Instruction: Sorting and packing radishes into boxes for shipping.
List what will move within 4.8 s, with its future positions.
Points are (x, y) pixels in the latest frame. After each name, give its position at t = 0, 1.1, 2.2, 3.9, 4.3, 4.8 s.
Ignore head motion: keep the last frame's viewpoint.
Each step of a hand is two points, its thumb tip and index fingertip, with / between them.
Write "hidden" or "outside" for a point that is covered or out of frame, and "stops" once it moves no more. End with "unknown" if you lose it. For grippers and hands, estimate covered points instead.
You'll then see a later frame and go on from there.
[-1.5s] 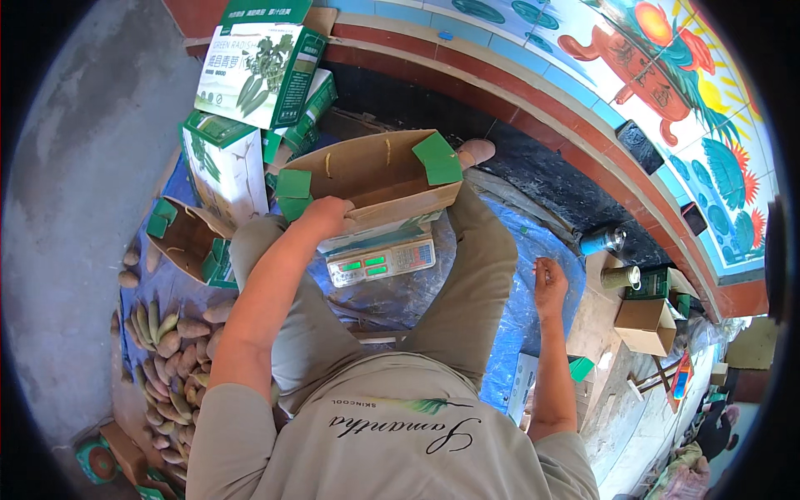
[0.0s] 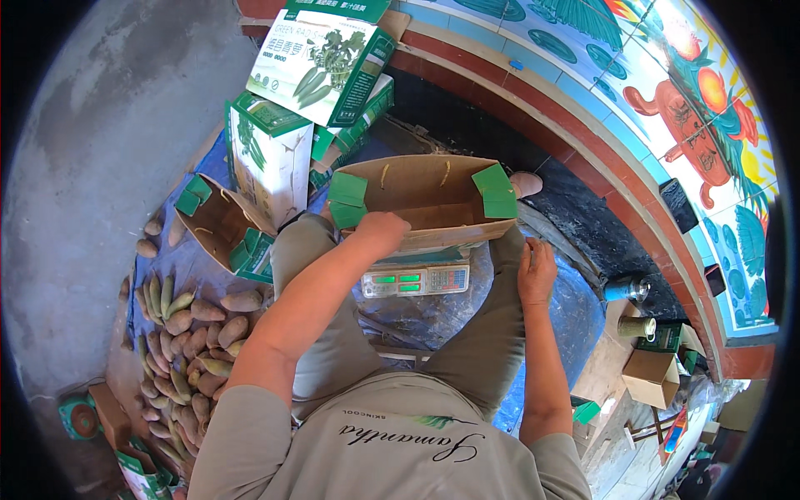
left hand: (402, 238)/(400, 236) (399, 232)/(399, 232) (250, 300)/(247, 291) (327, 413)/(325, 403) (335, 419)/(334, 409) (334, 428)/(335, 419)
right hand: (530, 246)/(533, 242) (529, 250)/(531, 247) (518, 235)/(518, 232) (520, 246)/(522, 245) stops

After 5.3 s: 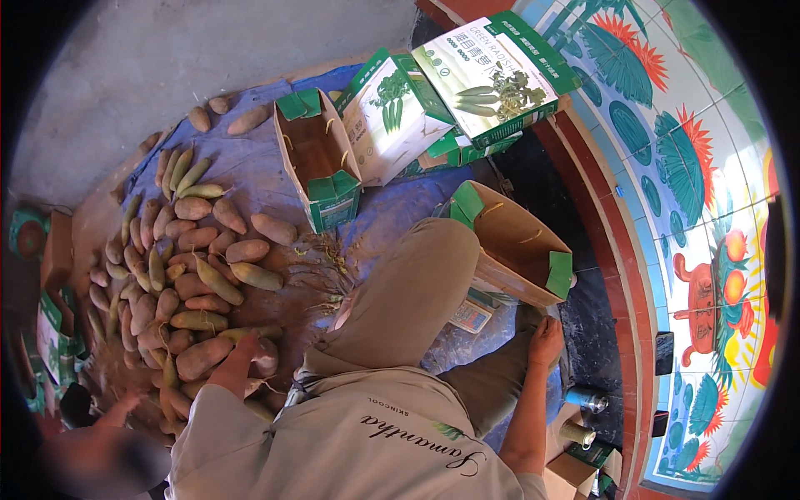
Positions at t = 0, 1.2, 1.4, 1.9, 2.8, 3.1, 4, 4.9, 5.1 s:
tapered brown radish: (264, 357) (288, 303) (272, 259) (452, 174) (515, 248) stops
left hand: (271, 362)/(261, 340) (286, 315)/(271, 296) (282, 268)/(266, 252) (416, 184)/(405, 152) (478, 256)/(475, 246) (427, 218)/(428, 210) (274, 353)/(267, 335) (268, 295)/(256, 272) (259, 290)/(248, 267)
right hand: (549, 320)/(549, 320) (526, 292)/(541, 275) (518, 294)/(528, 281) (512, 287)/(520, 282) (511, 288)/(520, 281) (513, 286)/(523, 277) (518, 291)/(526, 282) (570, 320)/(579, 310) (572, 330)/(581, 324)

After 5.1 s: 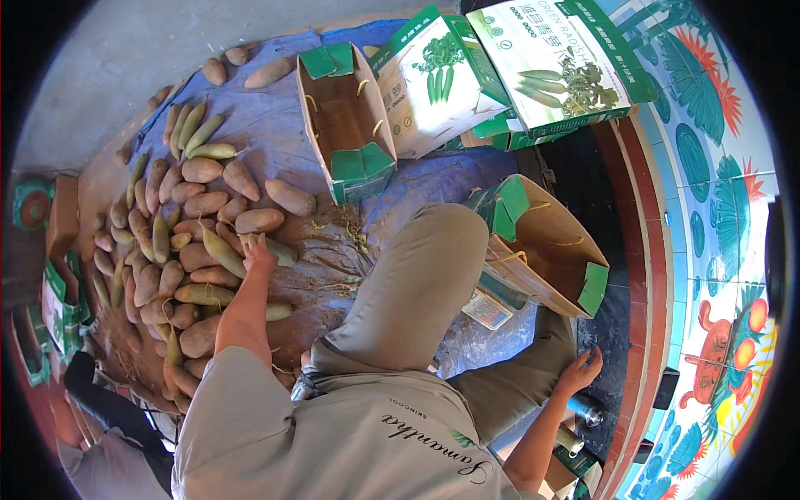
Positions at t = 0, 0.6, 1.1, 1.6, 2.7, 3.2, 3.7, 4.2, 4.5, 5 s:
short green radish: (274, 250) (277, 252) (275, 246) (280, 245) (285, 254) (303, 231) (482, 187) (591, 275) hidden hidden
left hand: (274, 259)/(264, 233) (268, 258)/(258, 236) (275, 233)/(265, 215) (270, 229)/(255, 216) (275, 251)/(265, 238) (284, 217)/(284, 213) (397, 162)/(395, 135) (538, 236)/(540, 214) (531, 217)/(543, 205) (307, 199)/(308, 194)
right hand: (593, 352)/(601, 348) (682, 463)/(715, 444) outside unknown

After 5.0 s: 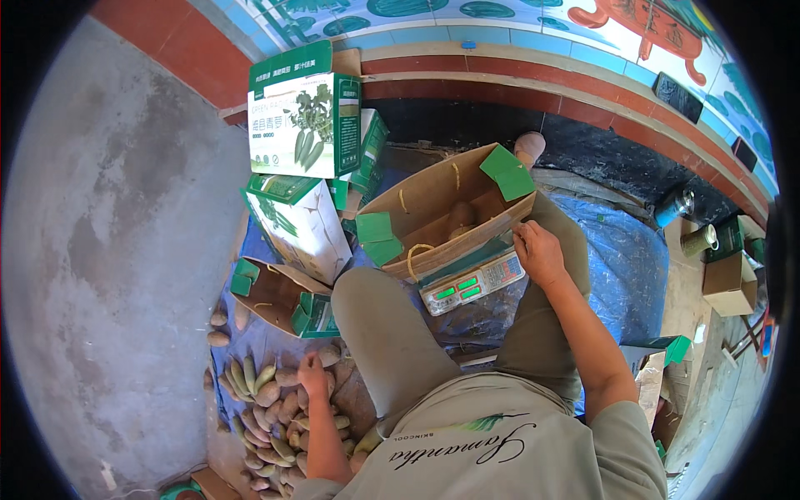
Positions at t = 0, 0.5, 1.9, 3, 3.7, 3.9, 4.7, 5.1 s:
large brown radish: hidden hidden hidden (293, 268) (430, 228) (428, 228) (417, 228) (417, 228)
left hand: (318, 357)/(318, 354) (381, 443)/(377, 442) (371, 445)/(360, 439) (266, 294)/(248, 287) (423, 230)/(417, 211) (427, 246)/(425, 229) (387, 239)/(362, 224) (384, 239)/(354, 234)
right hand: (521, 237)/(520, 232) (524, 240)/(525, 237) (518, 242)/(518, 236) (518, 242)/(521, 239) (518, 241)/(521, 240) (517, 242)/(520, 240) (501, 228)/(493, 210) (499, 227)/(501, 215)

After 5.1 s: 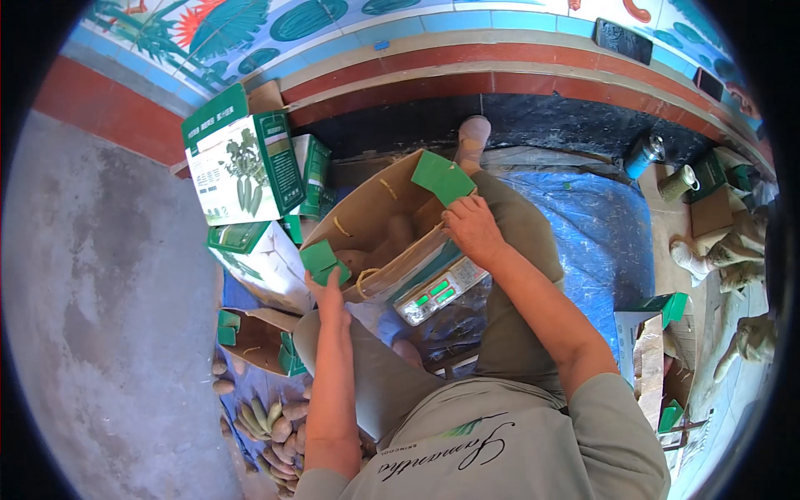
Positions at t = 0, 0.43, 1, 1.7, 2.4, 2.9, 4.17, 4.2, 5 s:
open cardboard box with green flaps and yellow handles: (390, 229) (404, 227) stops
long yellow-green radish: hidden hidden hidden hidden hidden (423, 490) (275, 368) (268, 365) (404, 225)
left hand: (340, 270)/(314, 269) (344, 266)/(326, 257) (350, 268)/(334, 256) (276, 342)/(266, 333) (416, 449)/(409, 449) (453, 456)/(447, 452) (256, 396)/(255, 394) (243, 394)/(245, 390) (312, 275)/(313, 263)
right hand: (451, 232)/(449, 220) (466, 229)/(465, 218) (470, 222)/(469, 208) (479, 217)/(472, 199) (520, 188)/(516, 173) (526, 186)/(524, 172) (513, 208)/(510, 196) (512, 208)/(509, 196) (518, 206)/(517, 195)

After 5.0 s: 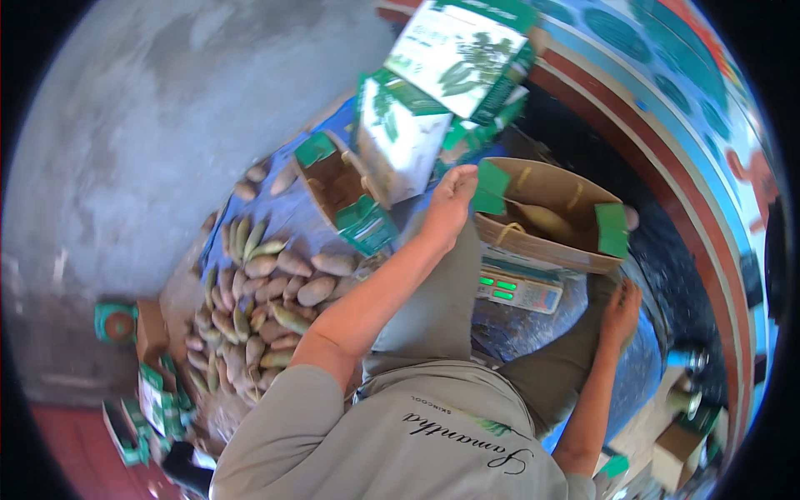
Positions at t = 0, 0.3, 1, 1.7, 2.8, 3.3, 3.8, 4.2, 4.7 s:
long green radish with thin root: hidden hidden (367, 431) (364, 433) (351, 345) (353, 321) (374, 205) (486, 191) (538, 232)
left hand: (477, 179)/(479, 171) (369, 245)/(371, 244) (363, 398)/(361, 393) (360, 433)/(357, 421) (359, 355)/(347, 348) (355, 326)/(344, 326) (366, 221)/(360, 218) (477, 189)/(466, 184) (461, 197)/(454, 173)

